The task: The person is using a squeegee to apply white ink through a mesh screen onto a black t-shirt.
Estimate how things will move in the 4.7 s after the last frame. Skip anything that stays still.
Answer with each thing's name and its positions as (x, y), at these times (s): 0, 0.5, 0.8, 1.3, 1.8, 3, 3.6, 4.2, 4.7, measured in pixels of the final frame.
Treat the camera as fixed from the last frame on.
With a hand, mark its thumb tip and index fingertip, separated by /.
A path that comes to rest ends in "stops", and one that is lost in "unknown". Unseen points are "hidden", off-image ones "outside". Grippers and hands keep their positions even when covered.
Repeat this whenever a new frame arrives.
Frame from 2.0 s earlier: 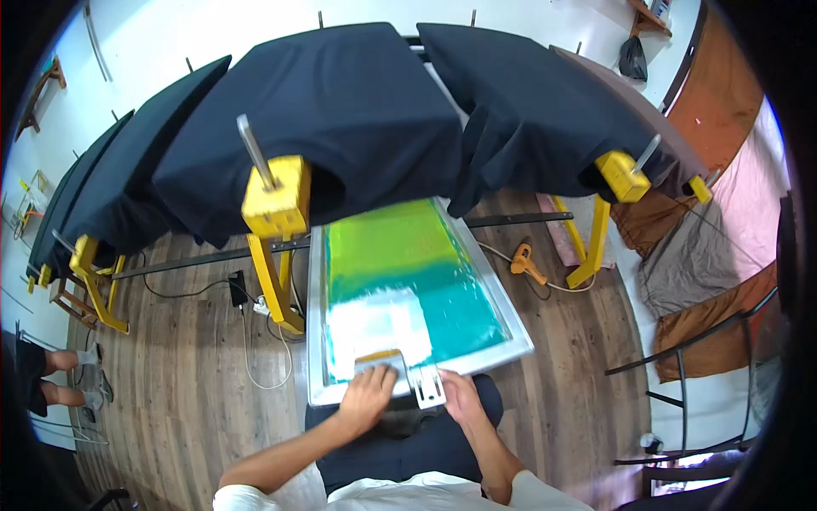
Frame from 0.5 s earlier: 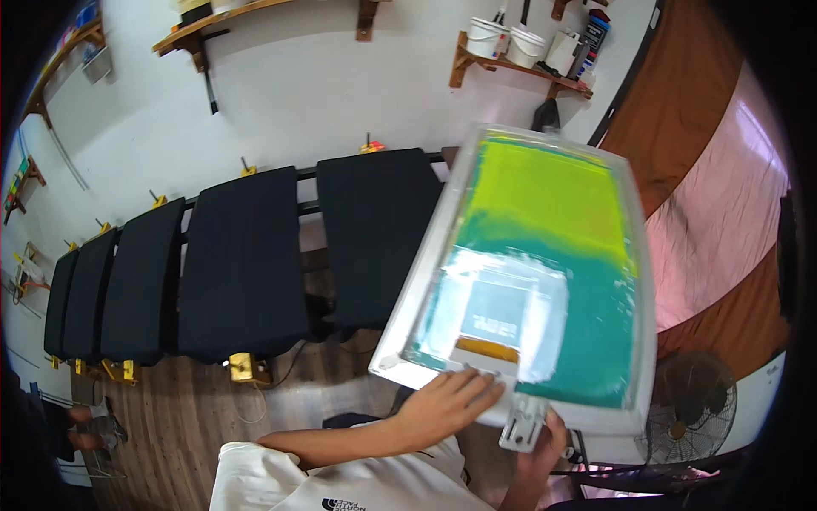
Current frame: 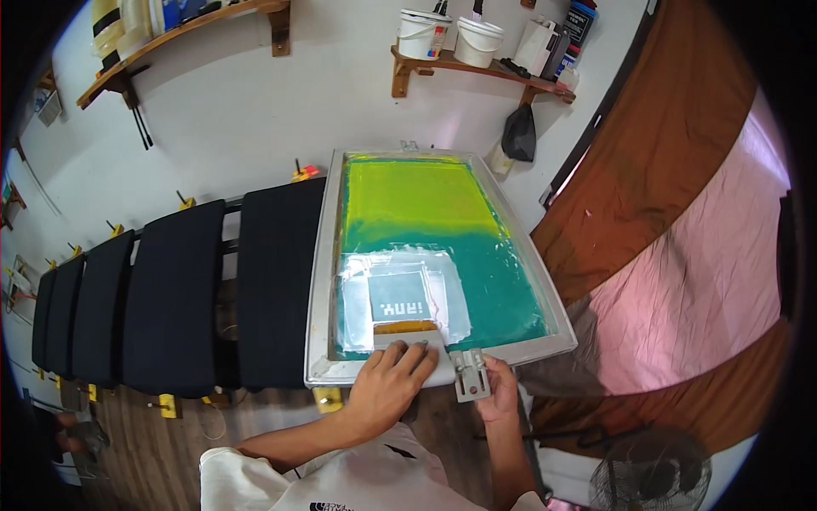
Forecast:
left hand: (408, 382)/(434, 352) (407, 377)/(425, 346) (411, 380)/(430, 344) (407, 385)/(429, 349) (398, 383)/(421, 352) (409, 390)/(421, 352) (407, 389)/(424, 351) (418, 379)/(419, 341) (402, 391)/(417, 351)
right hand: (490, 357)/(472, 352) (485, 358)/(475, 349) (486, 355)/(472, 349) (483, 360)/(468, 356) (471, 366)/(464, 363) (659, 286)/outside (424, 91)/(318, 98) (409, 255)/(385, 221) (680, 270)/(650, 255)

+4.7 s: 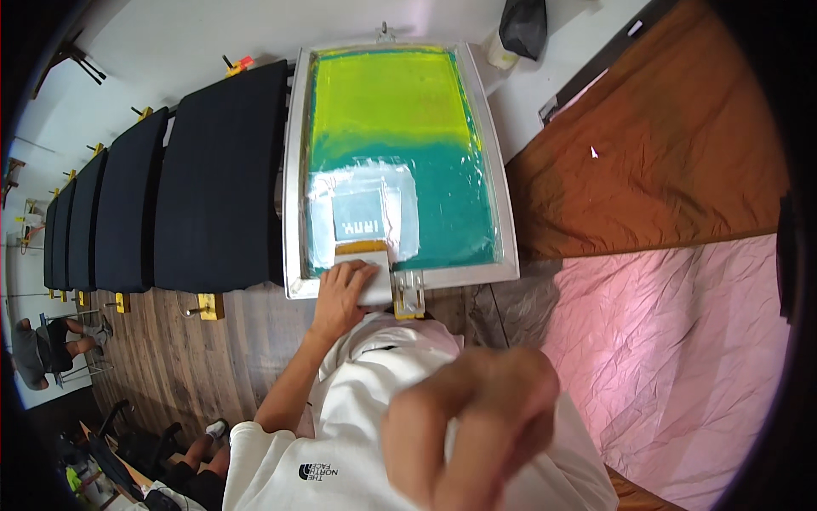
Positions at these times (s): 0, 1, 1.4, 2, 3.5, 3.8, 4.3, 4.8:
left hand: (360, 302)/(374, 268) (362, 302)/(374, 266) (359, 288)/(365, 256) (367, 307)/(374, 275) (244, 425)/(249, 411) outside (346, 278)/(348, 240) (345, 268)/(358, 248)
right hand: outside outside (255, 314)/(249, 314) (358, 290)/(353, 290) (388, 263)/(376, 245) (394, 265)/(380, 244) (385, 260)/(375, 247) (384, 265)/(374, 252)

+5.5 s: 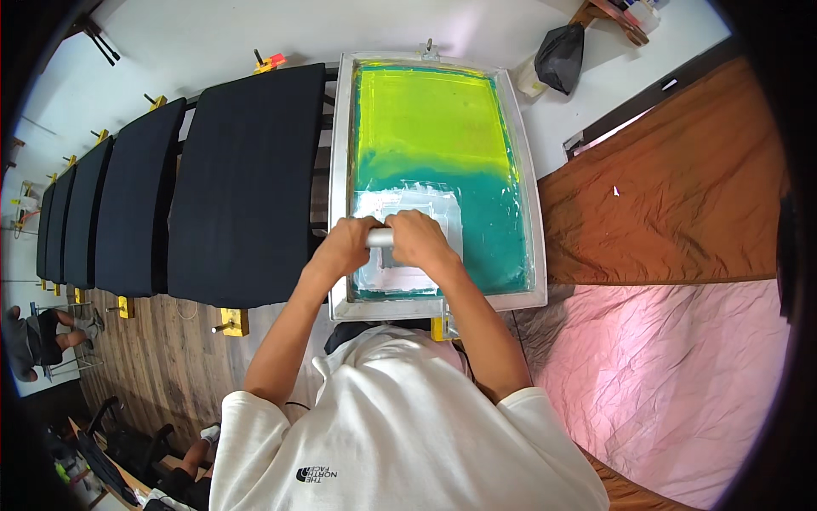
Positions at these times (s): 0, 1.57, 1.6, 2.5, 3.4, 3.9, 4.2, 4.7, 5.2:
metal-handled squeegee: (380, 238) (407, 254) (405, 261) (406, 306) (404, 227) (412, 286) (404, 241) (410, 245) (416, 301)
left hand: (361, 244)/(377, 229) (387, 264)/(400, 243) (389, 274)/(402, 249) (384, 312)/(401, 287) (383, 240)/(395, 227) (387, 297)/(400, 278) (385, 249)/(398, 234) (388, 253)/(401, 238) (395, 313)/(412, 287)
right hand: (402, 242)/(394, 233) (424, 260)/(410, 242) (424, 269)/(409, 248) (427, 307)/(412, 289) (420, 240)/(413, 232) (431, 292)/(420, 277) (424, 248)/(410, 230) (431, 249)/(417, 236) (434, 307)/(422, 290)

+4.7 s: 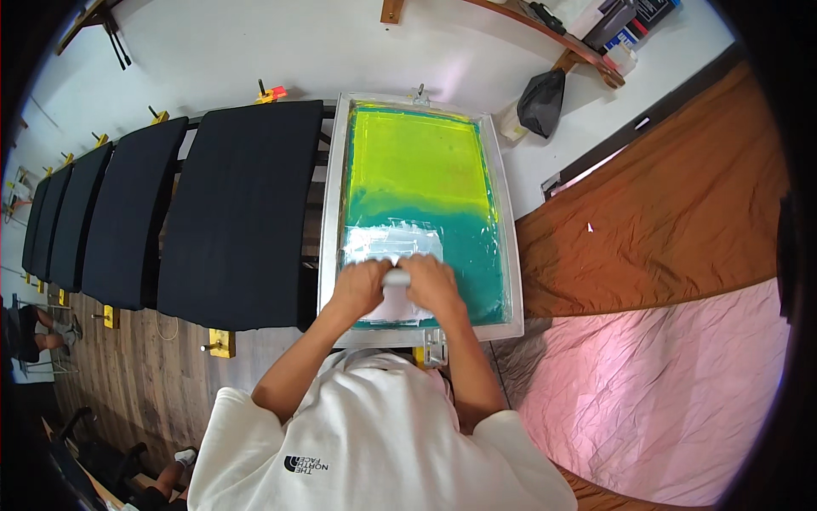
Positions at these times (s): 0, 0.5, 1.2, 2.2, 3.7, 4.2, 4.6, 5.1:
metal-handled squeegee: (396, 277) (400, 330) (401, 328) (395, 261) (395, 284) (397, 262) (396, 298) (406, 296)
left hand: (374, 284)/(387, 271) (380, 341)/(396, 317) (383, 339)/(395, 316) (374, 267)/(387, 255) (377, 293)/(387, 276) (381, 269)/(387, 261) (384, 303)/(388, 293) (380, 301)/(391, 287)
right hand: (415, 282)/(402, 270) (417, 336)/(406, 320) (418, 338)/(404, 313) (410, 268)/(398, 254) (411, 291)/(397, 272) (416, 271)/(406, 261) (408, 330)/(403, 298) outside

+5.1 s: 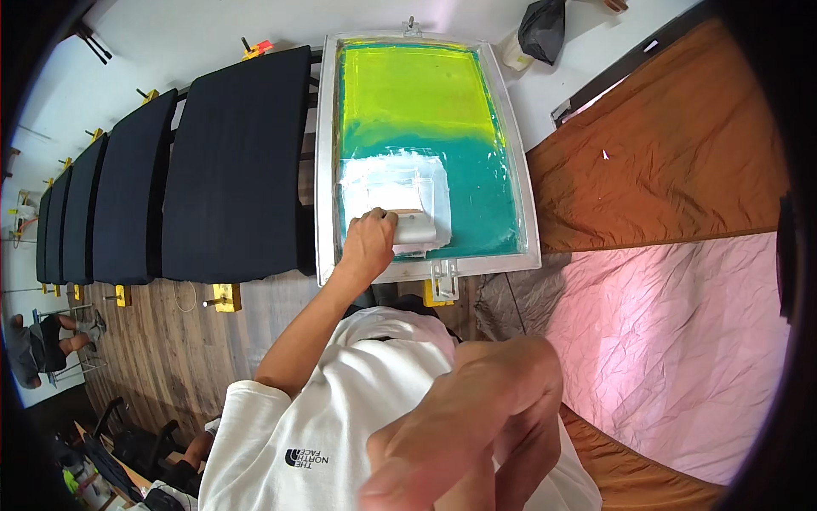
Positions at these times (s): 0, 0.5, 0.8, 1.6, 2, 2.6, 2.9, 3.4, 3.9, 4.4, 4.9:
left hand: (380, 233)/(391, 218) (375, 234)/(386, 219) (381, 234)/(386, 220) (377, 235)/(387, 217) (376, 237)/(387, 219) (398, 248)/(390, 225) (396, 244)/(393, 221) (419, 318)/(407, 282) outside outside/(333, 463) outside/(406, 392)
right hand: outside outside outside/(221, 498) (411, 503)/(182, 400) outside/(203, 457) (377, 270)/(350, 217) (389, 242)/(385, 204) (413, 229)/(405, 215) (411, 239)/(403, 220) stops

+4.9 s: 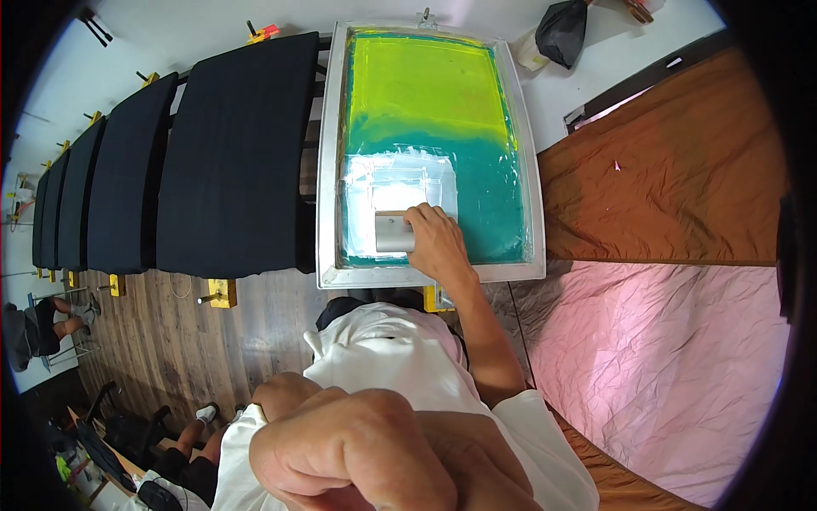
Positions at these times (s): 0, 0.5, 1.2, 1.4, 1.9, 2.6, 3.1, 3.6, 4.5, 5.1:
metal-handled squeegee: (402, 231) (402, 229) (404, 229) (405, 231) (405, 213) (409, 229) (414, 270) (411, 165) (407, 259) (399, 273)
left hand: outside/(438, 489) (471, 296)/(436, 271) (397, 339)/(414, 325) (381, 279)/(381, 251) (384, 215)/(391, 208) (386, 238)/(396, 227) (396, 276)/(403, 260) (388, 173)/(391, 160) (388, 267)/(398, 246) (385, 308)/(394, 270)
right hand: (419, 245)/(412, 224) (405, 248)/(412, 231) (423, 239)/(408, 220) (420, 243)/(411, 228) (424, 215)/(414, 209) (426, 232)/(415, 226) (432, 270)/(416, 249) (427, 176)/(414, 163) (421, 268)/(413, 252) (419, 292)/(410, 264)

